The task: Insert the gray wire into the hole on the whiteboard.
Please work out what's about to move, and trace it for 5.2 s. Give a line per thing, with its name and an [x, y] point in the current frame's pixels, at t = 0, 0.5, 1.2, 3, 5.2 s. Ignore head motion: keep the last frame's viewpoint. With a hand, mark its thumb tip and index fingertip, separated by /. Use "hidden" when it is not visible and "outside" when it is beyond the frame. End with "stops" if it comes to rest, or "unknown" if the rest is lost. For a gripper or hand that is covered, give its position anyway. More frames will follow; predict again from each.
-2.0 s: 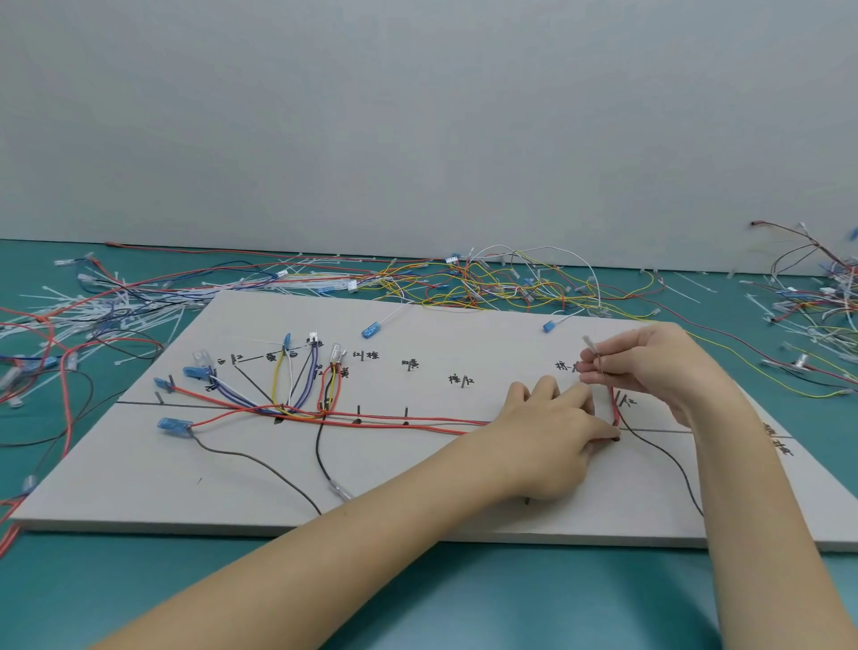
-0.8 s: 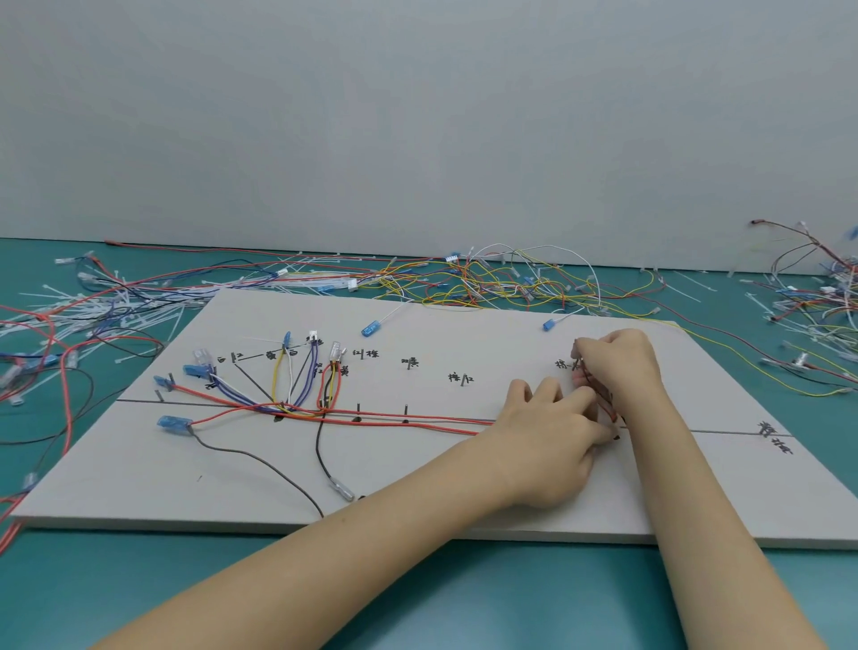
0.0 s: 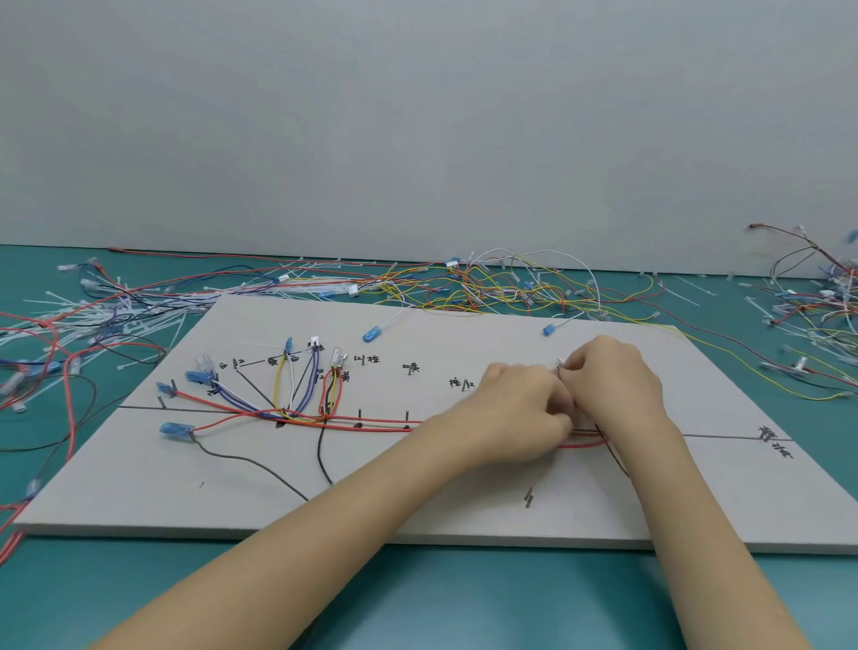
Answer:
dark gray wire with clear terminal: [615, 458] [533, 457] [556, 458] [613, 464] hidden
left hand: [553, 412]/[574, 428] [527, 387]/[571, 385] [555, 430]/[581, 445] [594, 424]/[592, 424] unknown
right hand: [572, 373]/[581, 388] [561, 393]/[557, 403] [570, 449]/[591, 481] [583, 380]/[596, 391] [464, 397]/[453, 402]

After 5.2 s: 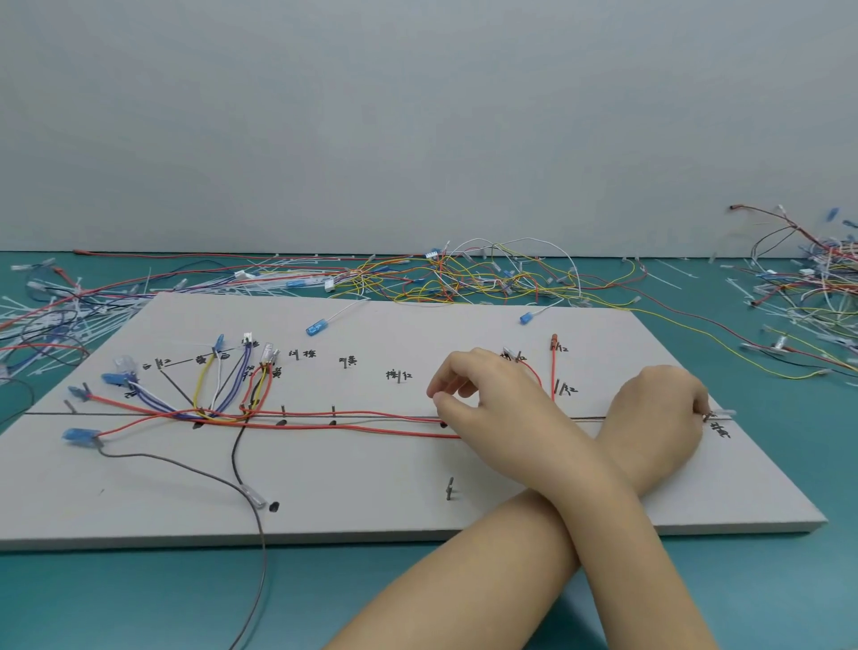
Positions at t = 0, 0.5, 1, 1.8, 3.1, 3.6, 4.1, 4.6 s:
white wiring board: [386, 407] [386, 407] [386, 407] [380, 407] [502, 408] stops
right hand: [437, 390]/[425, 396] [444, 388]/[432, 394] [521, 331]/[514, 335] [438, 411]/[452, 406] [553, 383]/[560, 387] [464, 376]/[464, 383] [445, 391]/[444, 401] [449, 393]/[448, 403]

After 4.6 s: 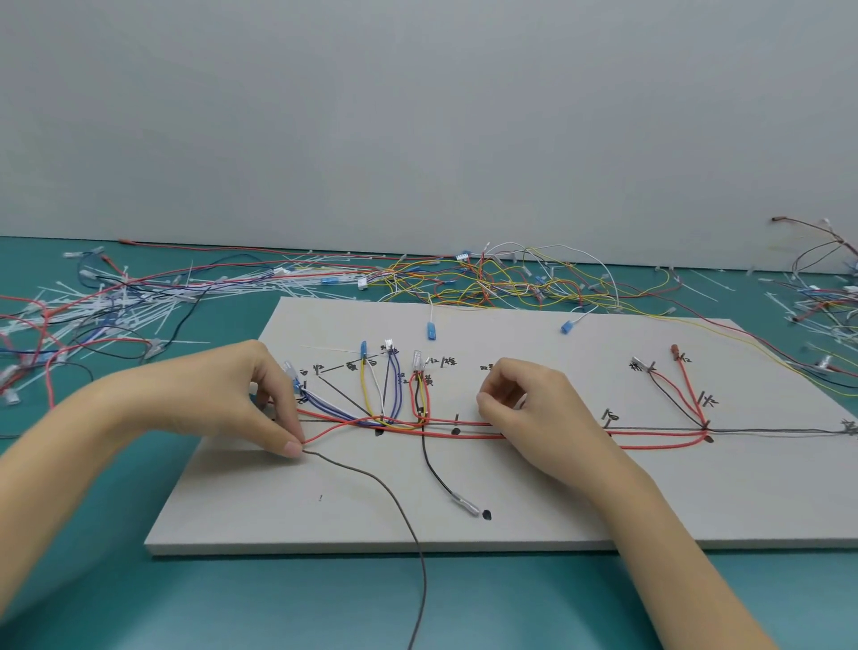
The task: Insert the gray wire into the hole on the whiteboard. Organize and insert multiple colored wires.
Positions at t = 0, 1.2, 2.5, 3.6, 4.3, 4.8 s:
multicolored wire bundle with white connector: [412, 281] [412, 281] [405, 280] [468, 237] [494, 316] [502, 309]
left hand: [308, 452]/[304, 441] [332, 370]/[317, 395] [354, 288]/[369, 282] [449, 187]/[473, 197] [475, 322]/[491, 310] [473, 275]/[464, 294]
right hand: [485, 396]/[485, 406] [435, 338]/[426, 321] [428, 347]/[429, 333] [474, 296]/[534, 238] [489, 275]/[469, 339] [517, 281]/[533, 325]

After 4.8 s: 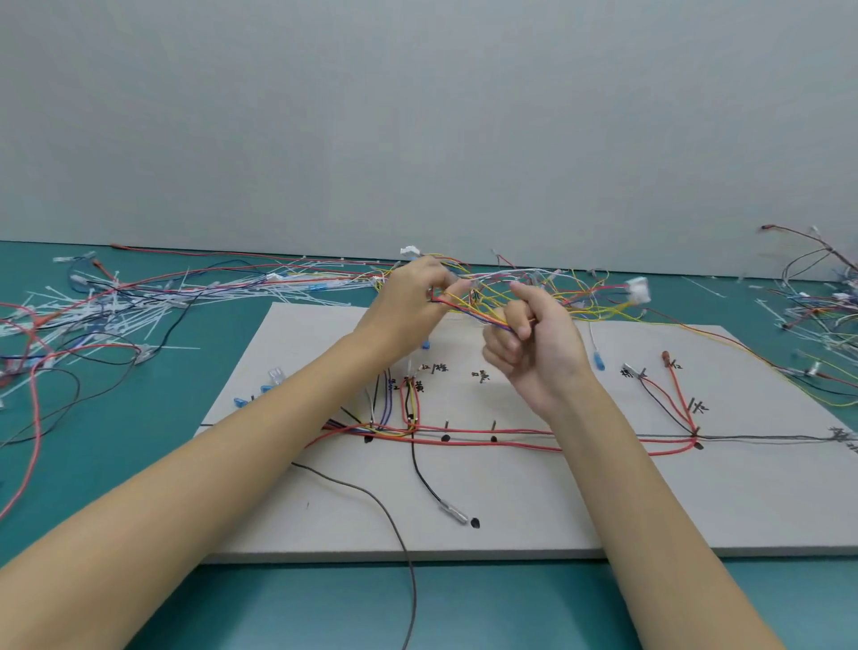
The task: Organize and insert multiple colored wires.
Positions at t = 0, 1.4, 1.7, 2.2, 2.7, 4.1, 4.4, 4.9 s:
multicolored wire bundle with white connector: [493, 315] [494, 335] [499, 336] [500, 336] [483, 337] [501, 329] [499, 335] [481, 336]
left hand: [464, 281]/[456, 300] [460, 301]/[458, 308] [459, 318]/[463, 302] [410, 280]/[433, 247] [472, 310]/[476, 310] [475, 327]/[492, 299] [467, 304]/[463, 311] [444, 270]/[426, 298]
right hand: [507, 287]/[522, 331] [458, 319]/[453, 330] [470, 315]/[467, 322] [466, 317]/[449, 321] [460, 322]/[455, 352] [507, 305]/[546, 333] [504, 321]/[546, 337] [464, 298]/[468, 335]

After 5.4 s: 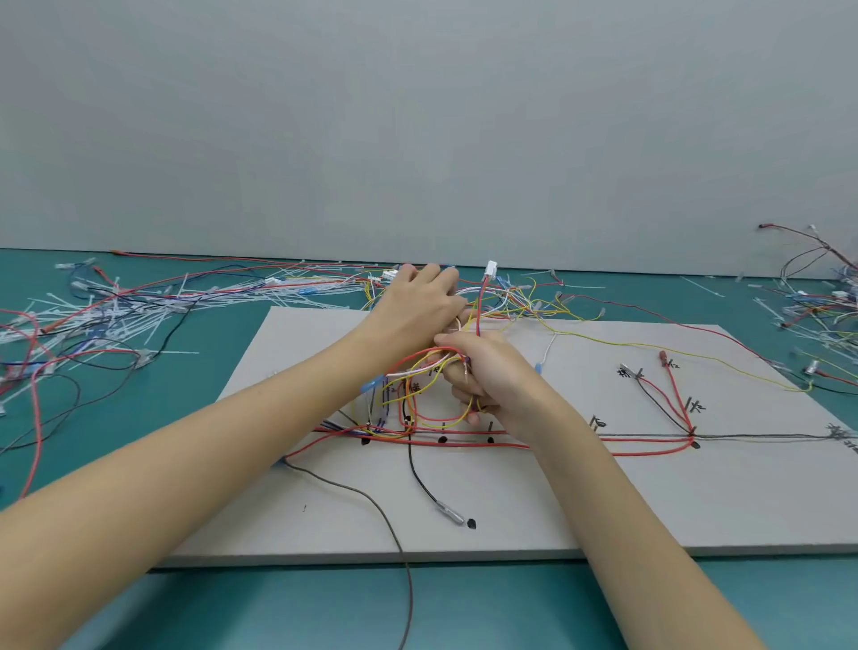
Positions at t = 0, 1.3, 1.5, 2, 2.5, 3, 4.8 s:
multicolored wire bundle with white connector: [456, 359] [478, 351] [480, 351] [514, 328] [501, 350] [494, 356] [453, 347]
left hand: [463, 302]/[447, 308] [450, 291]/[458, 272] [463, 304]/[466, 295] [435, 288]/[437, 285] [416, 285]/[451, 256] [469, 295]/[481, 291] [437, 248]/[452, 268]
right hand: [436, 338]/[437, 352] [467, 333]/[449, 333] [484, 338]/[476, 328] [516, 315]/[493, 295] [502, 344]/[472, 324] [486, 345]/[466, 357] [434, 330]/[414, 341]

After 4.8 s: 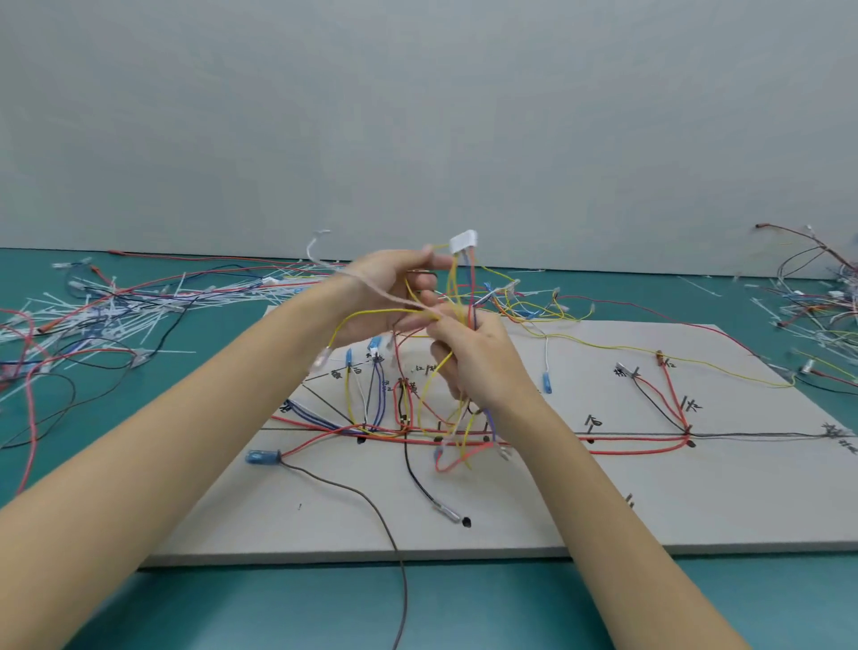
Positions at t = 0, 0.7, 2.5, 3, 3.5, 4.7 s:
multicolored wire bundle with white connector: [449, 346] [492, 374] [486, 347] [562, 334] [564, 328] [469, 332]
left hand: [433, 247]/[448, 267] [487, 324]/[469, 368] [441, 307]/[454, 308] [423, 345]/[439, 335] [432, 327]/[428, 335] [471, 198]/[485, 249]
right hand: [429, 328]/[410, 339] [481, 287]/[487, 345] [464, 263]/[468, 338] [590, 265]/[588, 307] [581, 271]/[595, 307] [446, 280]/[439, 323]

